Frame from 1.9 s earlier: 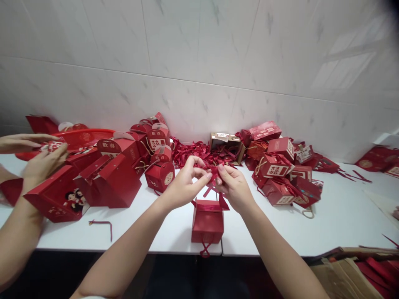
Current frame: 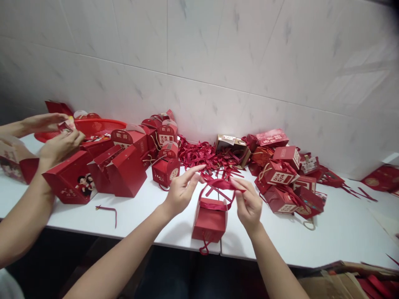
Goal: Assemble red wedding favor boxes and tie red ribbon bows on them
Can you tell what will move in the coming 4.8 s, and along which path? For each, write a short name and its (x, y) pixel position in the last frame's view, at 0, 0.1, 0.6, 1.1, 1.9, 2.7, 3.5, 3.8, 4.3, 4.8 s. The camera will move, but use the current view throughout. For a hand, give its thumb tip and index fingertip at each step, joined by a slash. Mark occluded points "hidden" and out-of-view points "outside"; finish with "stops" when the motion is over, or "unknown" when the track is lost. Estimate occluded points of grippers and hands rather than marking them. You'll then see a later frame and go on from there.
red favor box with gold characters: (210, 221) (210, 221) (207, 217) (208, 216) (212, 220) (208, 230) (208, 226) stops
red satin ribbon: (216, 184) (213, 189) (207, 209) (207, 208) (209, 210) (210, 212) (208, 217) (206, 216) (208, 213) (205, 211)
left hand: (201, 174)/(208, 169) (192, 180)/(194, 173) (169, 206)/(168, 206) (201, 208)/(195, 204) (205, 210)/(204, 220) (206, 217)/(213, 222) (203, 214)/(196, 222) (193, 203)/(189, 211) (191, 207)/(192, 204) (202, 212)/(204, 214)
right hand: (233, 191)/(225, 183) (247, 195)/(239, 187) (261, 219)/(260, 215) (223, 208)/(220, 200) (222, 209)/(218, 214) (215, 225)/(216, 223) (227, 221)/(229, 216) (228, 223)/(230, 215) (228, 210)/(222, 208) (209, 214)/(206, 213)

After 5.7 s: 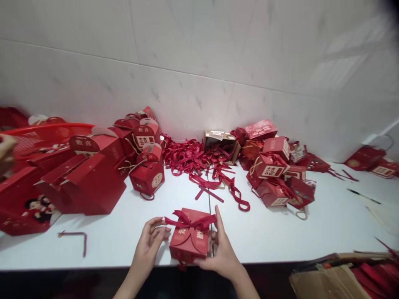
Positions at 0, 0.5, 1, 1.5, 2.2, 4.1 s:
red favor box with gold characters: (191, 236) (306, 118) hidden hidden hidden hidden
red satin ribbon: (191, 224) (313, 116) hidden hidden hidden hidden
bent red strap with brass fastener: (80, 233) (80, 233) (80, 233) (123, 231) (296, 141) hidden
red favor box with round gold emblem: (147, 178) (147, 178) (147, 178) (147, 178) (147, 178) (157, 192)
left hand: (165, 226)/(162, 220) (160, 231)/(154, 223) (95, 234)/(38, 244) (116, 245)/(116, 248) (182, 255)/(185, 245) (154, 181)/(159, 178)
right hand: (194, 266)/(219, 207) (276, 169)/(312, 157) (216, 234)/(215, 227) (209, 237)/(206, 239) (240, 172)/(239, 170) unknown

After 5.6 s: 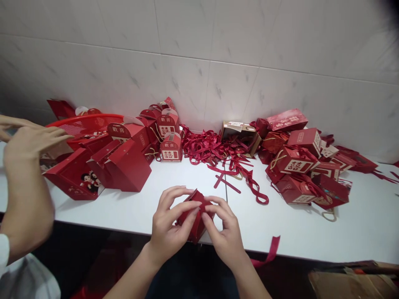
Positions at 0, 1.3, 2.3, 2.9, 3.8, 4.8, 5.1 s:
red favor box with round gold emblem: (195, 215) (198, 216) (197, 224) (199, 221) (204, 219) stops
red satin ribbon: (267, 257) (219, 235) (192, 205) (186, 205) (203, 206) stops
left hand: (192, 206)/(199, 203) (192, 202)/(183, 195) (183, 205)/(187, 203) (160, 205)/(159, 210) (185, 211)/(186, 201) (169, 182)/(174, 175) (178, 173)/(182, 167)
right hand: (207, 216)/(203, 209) (267, 254)/(260, 258) (193, 199)/(195, 210) (228, 217)/(227, 219) (221, 213)/(216, 208) (250, 185)/(253, 182) (251, 172)/(245, 172)

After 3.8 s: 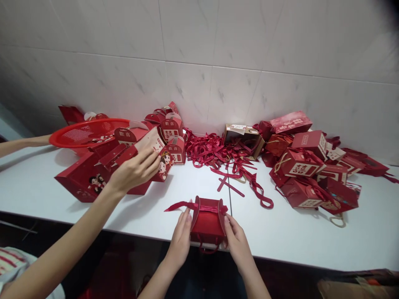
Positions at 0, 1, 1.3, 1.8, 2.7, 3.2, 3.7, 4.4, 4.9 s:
red favor box with round gold emblem: (208, 222) (207, 222) (207, 222) (207, 222) (207, 222) (208, 224) (209, 224) (212, 223) (211, 232)
red satin ribbon: (206, 208) (208, 207) (208, 209) (208, 211) (202, 196) (207, 206) (208, 211) (212, 213) (210, 220)
left hand: (189, 214)/(190, 203) (173, 184)/(179, 178) (183, 176)/(186, 170) (194, 173)/(202, 177) (201, 187)/(207, 206) (157, 213)/(159, 208) (193, 211)/(190, 210) (190, 218)/(188, 223) (204, 221)/(216, 221)
right hand: (225, 216)/(220, 212) (255, 188)/(257, 185) (254, 176)/(249, 175) (242, 170)/(239, 167) (222, 195)/(205, 193) (261, 209)/(257, 203) (237, 207)/(231, 197) (236, 211)/(241, 221) (210, 223)/(208, 231)

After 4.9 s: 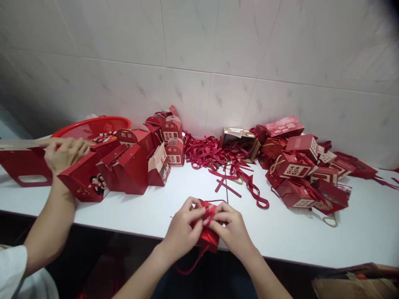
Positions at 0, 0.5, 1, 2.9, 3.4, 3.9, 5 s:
plain dark red tapered gift box: (132, 171) (132, 171) (132, 171) (132, 171) (133, 181) (133, 193) (216, 222)
left hand: (203, 217)/(214, 218) (204, 218)/(215, 223) (192, 213)/(196, 219) unknown
right hand: (208, 220)/(206, 227) (214, 223)/(211, 225) (229, 215)/(231, 218) (231, 217)/(229, 203) (232, 217)/(229, 207) (233, 216)/(233, 205) (227, 175)/(227, 184)

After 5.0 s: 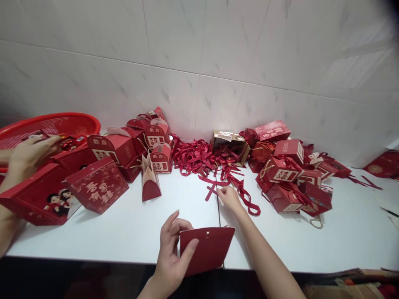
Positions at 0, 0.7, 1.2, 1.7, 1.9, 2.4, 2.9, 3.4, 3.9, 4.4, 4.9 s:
plain dark red tapered gift box: (206, 248) (204, 252) (205, 243) (207, 235) (208, 229) (208, 235) (208, 238) (208, 239) outside outside outside
white illustrated wedding card: (226, 135) (226, 135) (225, 135) (229, 137) (238, 188) (211, 230) (211, 228) (211, 229) outside outside outside
short flat red handle strap: (211, 192) (221, 184) (230, 194) (245, 211) (253, 220) (233, 249) (242, 263) (243, 267) (254, 274) (235, 283) (230, 278)
left hand: (189, 237)/(181, 218) (195, 241)/(198, 238) unknown
right hand: (217, 184)/(217, 193) (215, 178)/(215, 178) (229, 137)/(229, 138) (240, 144)/(237, 148) (250, 198)/(254, 205) (220, 242)/(224, 249) (241, 236)/(231, 232) (237, 238)/(235, 230) (251, 244)/(248, 239) (231, 265)/(227, 259) (229, 263)/(227, 260)

